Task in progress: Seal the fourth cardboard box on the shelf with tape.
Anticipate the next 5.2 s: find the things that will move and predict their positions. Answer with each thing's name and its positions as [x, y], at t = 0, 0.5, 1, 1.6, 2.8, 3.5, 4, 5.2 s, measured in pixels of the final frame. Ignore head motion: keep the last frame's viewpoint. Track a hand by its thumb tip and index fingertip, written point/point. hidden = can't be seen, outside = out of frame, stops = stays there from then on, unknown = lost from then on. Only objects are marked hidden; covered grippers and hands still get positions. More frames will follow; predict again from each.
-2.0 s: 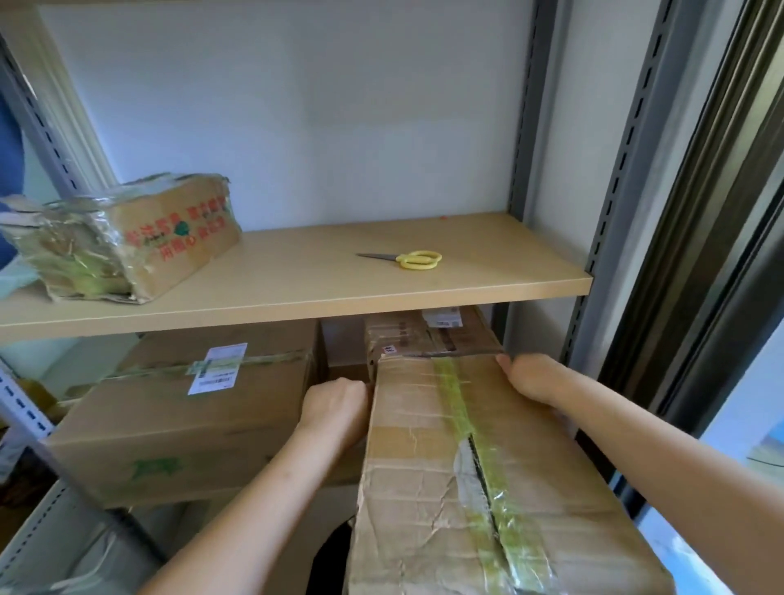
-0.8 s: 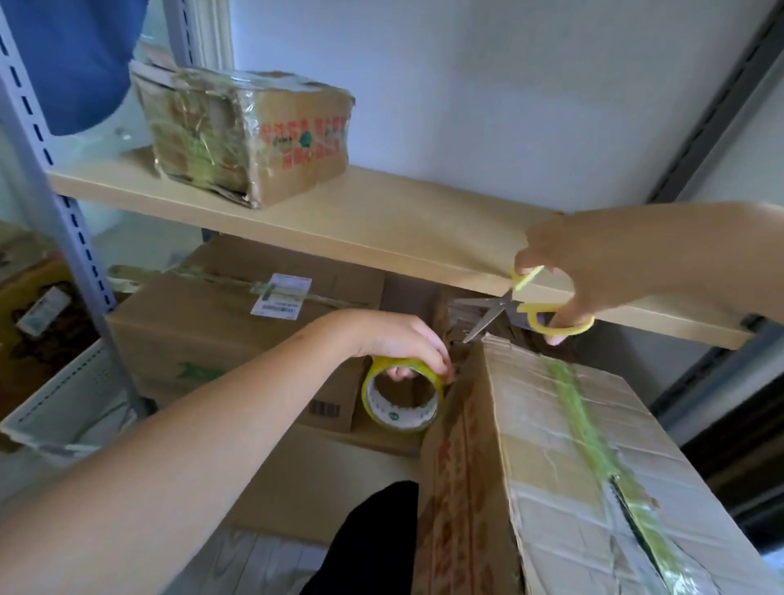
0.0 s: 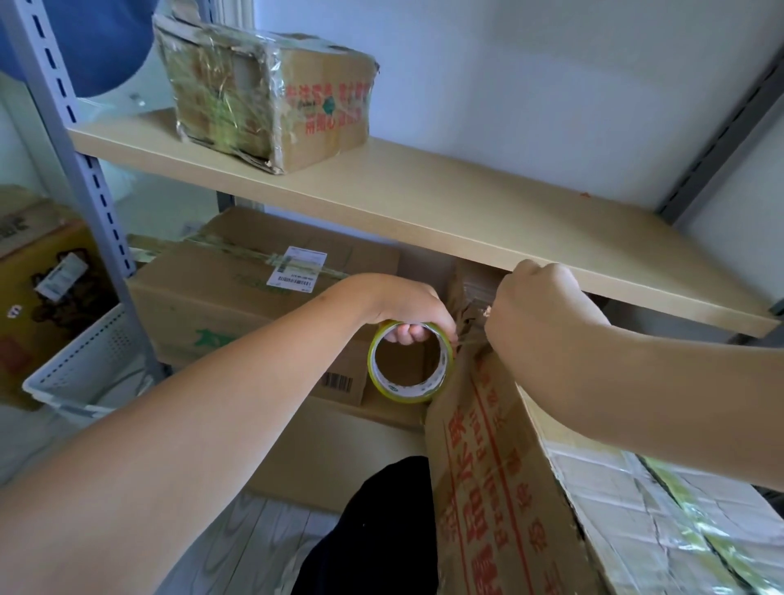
cardboard fruit box with red lettering: [564, 497] [564, 497] [564, 497] [564, 497] [564, 497] [564, 497] [564, 497] [563, 549]
yellow-green tape roll: [409, 361] [409, 354] [422, 362] [445, 337] [452, 281] [441, 293] [442, 297] [435, 294]
yellow-handled scissors: [486, 313] [531, 302] [578, 291] [603, 235] [616, 247] stops
left hand: [452, 341]/[439, 345] [443, 333]/[432, 336] [472, 287]/[437, 324] [484, 300]/[483, 292] [488, 268]/[467, 213] [458, 247]/[465, 275] [443, 261]/[413, 264] [524, 409]/[484, 396]
right hand: [515, 331]/[509, 335] [491, 327]/[488, 320] [571, 289]/[584, 275] [627, 239]/[644, 251] [507, 269]/[499, 246] [469, 210]/[459, 215] [510, 221]/[484, 196] [650, 451]/[626, 434]

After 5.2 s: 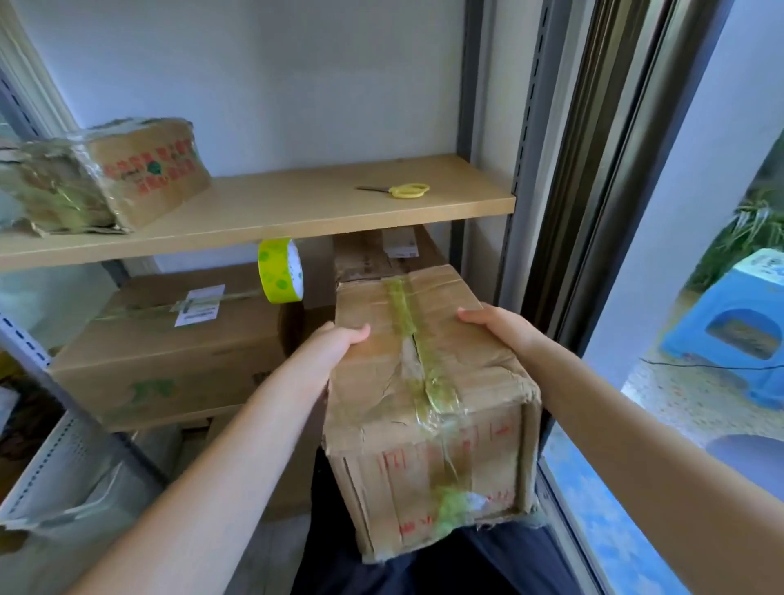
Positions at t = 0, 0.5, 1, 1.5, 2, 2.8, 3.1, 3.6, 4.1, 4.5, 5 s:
cardboard fruit box with red lettering: [423, 399] [396, 413] [384, 400] [400, 392] [401, 428] [406, 418] [406, 417] [400, 416] [390, 423] stops
yellow-green tape roll: [281, 270] [281, 270] [281, 270] [281, 270] [281, 270] [281, 270] [281, 270] [281, 270] [281, 270] [280, 274] [312, 237]
left hand: [373, 323]/[356, 330] [333, 343]/[321, 340] [323, 333]/[326, 343] [321, 311]/[328, 321] [296, 345]/[288, 363] [332, 356]/[335, 380] [332, 353]/[336, 373] [321, 357]/[318, 367] [240, 228]/[251, 251] [270, 227]/[277, 243] [327, 200]/[324, 205]
right hand: [456, 312]/[452, 311] [440, 318]/[428, 315] [428, 319]/[414, 324] [437, 338]/[427, 335] [460, 341]/[501, 343] [454, 332]/[446, 340] [452, 329]/[445, 340] [457, 333]/[461, 346] [343, 220]/[349, 230] [262, 224]/[277, 245] [321, 192]/[326, 189]

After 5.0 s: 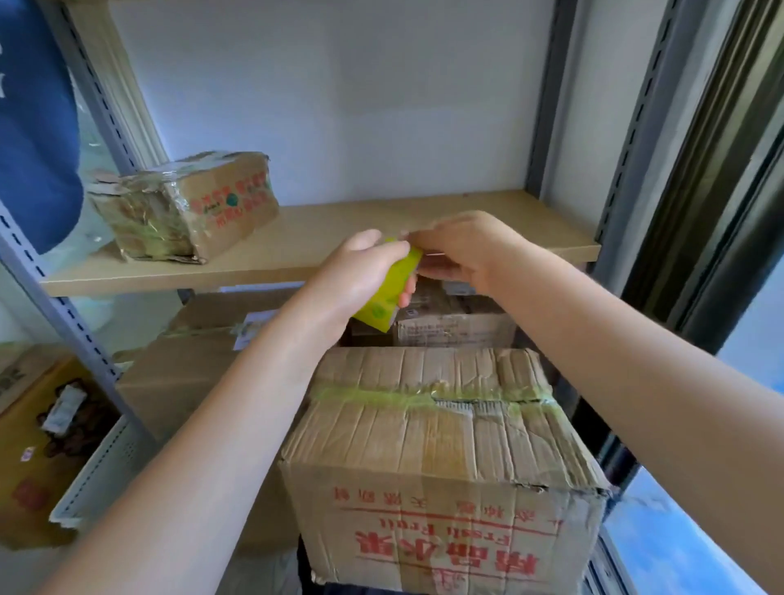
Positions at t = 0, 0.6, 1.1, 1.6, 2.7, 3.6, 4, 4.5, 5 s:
cardboard fruit box with red lettering: [441, 466] [441, 466] [441, 466] [463, 487] [447, 492] [454, 516] [451, 520] [457, 509] [457, 499]
yellow-green tape roll: [388, 288] [535, 476] [458, 488] [464, 479] [352, 483] [362, 484] [363, 468] [349, 465] [315, 450]
left hand: [406, 250]/[402, 253] [596, 484]/[532, 507] [540, 531]/[440, 507] [510, 492]/[430, 490] [402, 493]/[335, 500] [394, 478]/[319, 487] [393, 466]/[341, 462] [385, 455]/[339, 464] [367, 444]/[303, 473]
right hand: [398, 239]/[403, 236] [704, 453]/[690, 448] [686, 528]/[671, 520] [597, 511]/[570, 454] [500, 527]/[463, 453] [415, 491]/[391, 424] [410, 482]/[386, 421] [387, 459]/[374, 395] [405, 462]/[373, 389]

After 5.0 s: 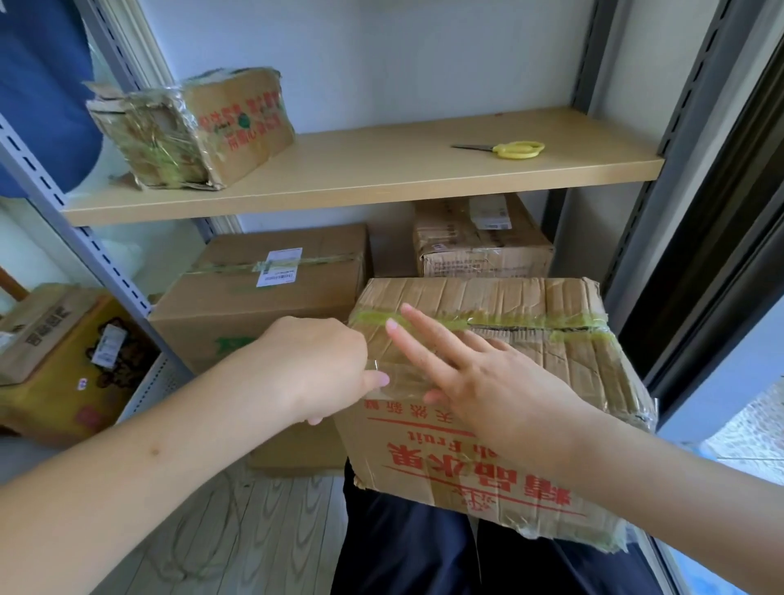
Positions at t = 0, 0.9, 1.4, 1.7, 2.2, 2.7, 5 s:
cardboard fruit box with red lettering: [490, 423] [469, 421] [493, 404] [497, 408] [516, 381] stops
yellow-green tape roll: [341, 374] [291, 354] [305, 364] [319, 359] [318, 356] [310, 382] [258, 391]
yellow-handled scissors: [505, 150] [505, 150] [505, 150] [505, 150] [505, 150] [498, 151] [352, 345]
left hand: [394, 371]/[330, 395] [316, 366]/[274, 367] [322, 362]/[313, 376] [332, 363]/[326, 378] [338, 354]/[335, 356] [373, 224]/[377, 236] [289, 377]/[283, 388]
right hand: [434, 387]/[401, 313] [423, 395]/[395, 326] [332, 366]/[298, 323] [359, 371]/[313, 354] [373, 275]/[360, 260] [521, 144]/[522, 157] [357, 339]/[366, 336]

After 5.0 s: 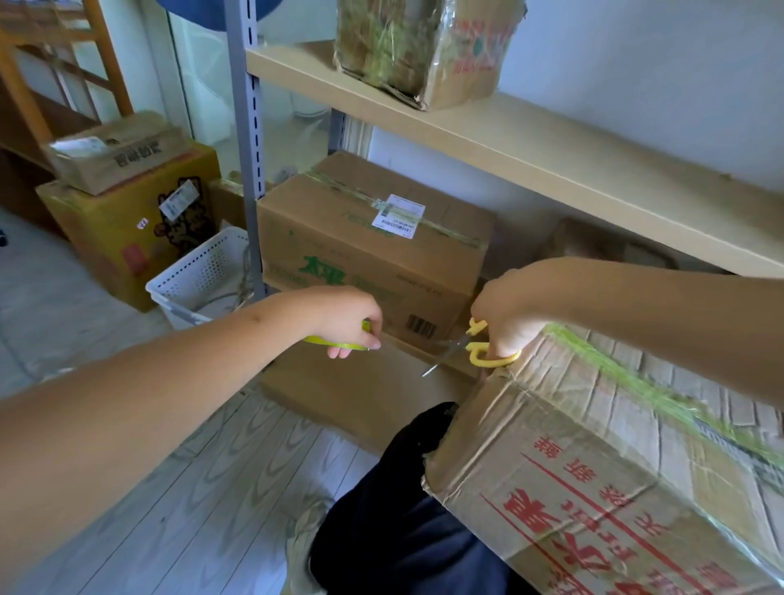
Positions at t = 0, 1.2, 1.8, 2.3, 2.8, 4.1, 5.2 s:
cardboard fruit box with red lettering: [612, 460] [612, 460] [612, 460] [612, 460] [612, 460] [575, 467] [461, 496]
yellow-green tape roll: [343, 336] [590, 242] [520, 234] [510, 231] [503, 227] stops
yellow-handled scissors: [472, 346] [695, 189] [717, 202] [717, 202] [717, 202] [717, 202] hidden
left hand: [381, 340]/[371, 347] [614, 192]/[641, 204] [555, 189]/[544, 187] [540, 196]/[538, 204] [570, 289]/[581, 264] [535, 338]/[535, 368] [435, 413]/[404, 418]
right hand: [489, 345]/[490, 344] [749, 183]/[741, 157] [571, 147]/[573, 149] [534, 152]/[573, 112] [717, 325]/[692, 305] outside/[769, 485] [547, 460]/[533, 476]

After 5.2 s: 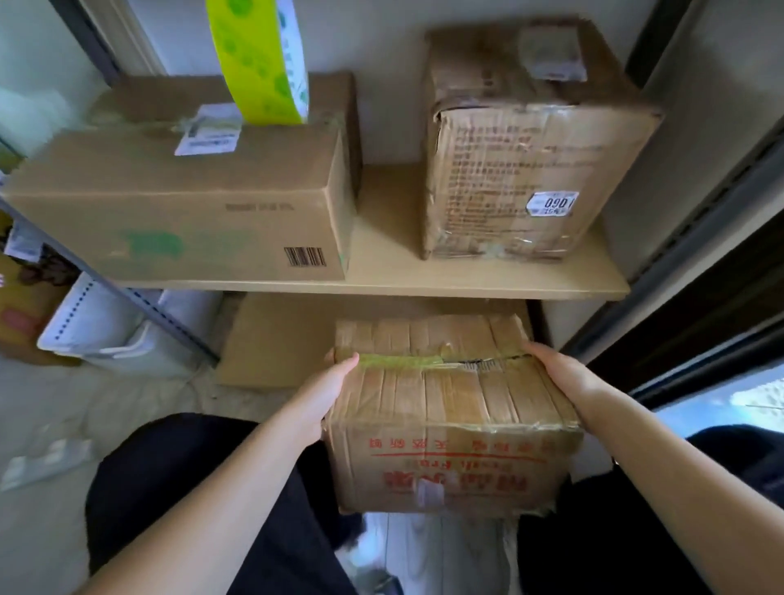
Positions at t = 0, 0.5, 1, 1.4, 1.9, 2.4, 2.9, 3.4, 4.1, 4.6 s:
cardboard fruit box with red lettering: [447, 411] [435, 359] [420, 363] [387, 362] [364, 364] [292, 348] [250, 333] [233, 327] [276, 326] [268, 334]
left hand: [365, 348]/[349, 363] [356, 338]/[347, 348] [359, 321]/[349, 307] [334, 341]/[306, 336] [337, 348]/[316, 338] [266, 351]/[251, 328] [238, 333]/[220, 323] [224, 328]/[204, 314] [267, 313]/[258, 314] [261, 343]/[269, 353]
right hand: [516, 340]/[509, 363] [490, 319]/[500, 326] [484, 352]/[505, 375] [422, 340]/[459, 330] [404, 348]/[424, 330] [345, 347]/[361, 307] [300, 323]/[328, 289] [289, 316]/[312, 300] [362, 335]/[364, 334] [325, 307]/[339, 289]

